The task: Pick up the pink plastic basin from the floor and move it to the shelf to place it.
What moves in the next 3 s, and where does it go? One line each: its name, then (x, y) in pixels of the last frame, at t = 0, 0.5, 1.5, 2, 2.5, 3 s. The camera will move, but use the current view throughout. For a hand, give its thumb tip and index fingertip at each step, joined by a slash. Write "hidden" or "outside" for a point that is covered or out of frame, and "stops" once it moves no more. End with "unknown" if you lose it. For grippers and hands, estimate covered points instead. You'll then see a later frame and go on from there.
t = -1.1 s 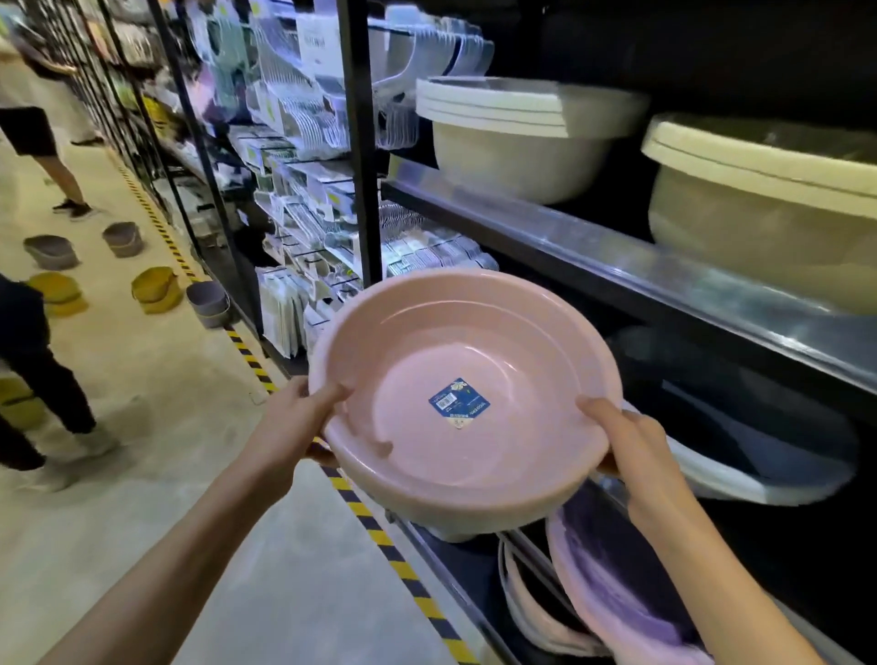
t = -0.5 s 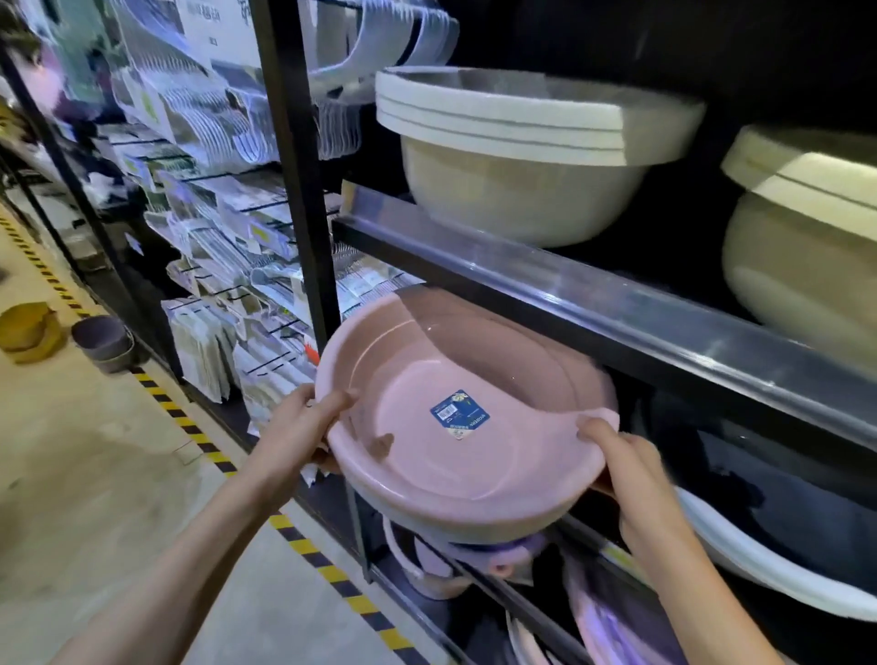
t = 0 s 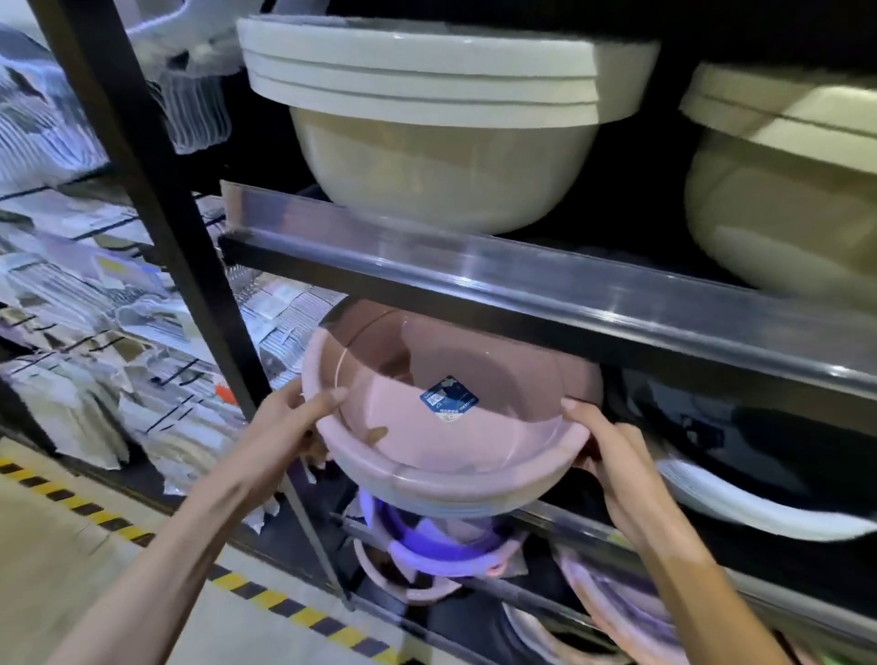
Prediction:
stack of plastic basins with pink top basin: (449, 406) (464, 384) (457, 374) (452, 373) (466, 357) (462, 360)
left hand: (348, 393)/(343, 399) (374, 349)/(368, 363) (371, 355)/(374, 360) (373, 399)/(372, 362) (398, 376)/(393, 365) (386, 389)/(386, 349)
right hand: (564, 404)/(555, 432) (590, 400)/(574, 400) (556, 388)/(556, 387) (512, 430)/(549, 412) (528, 402)/(564, 378) (524, 420)/(568, 391)

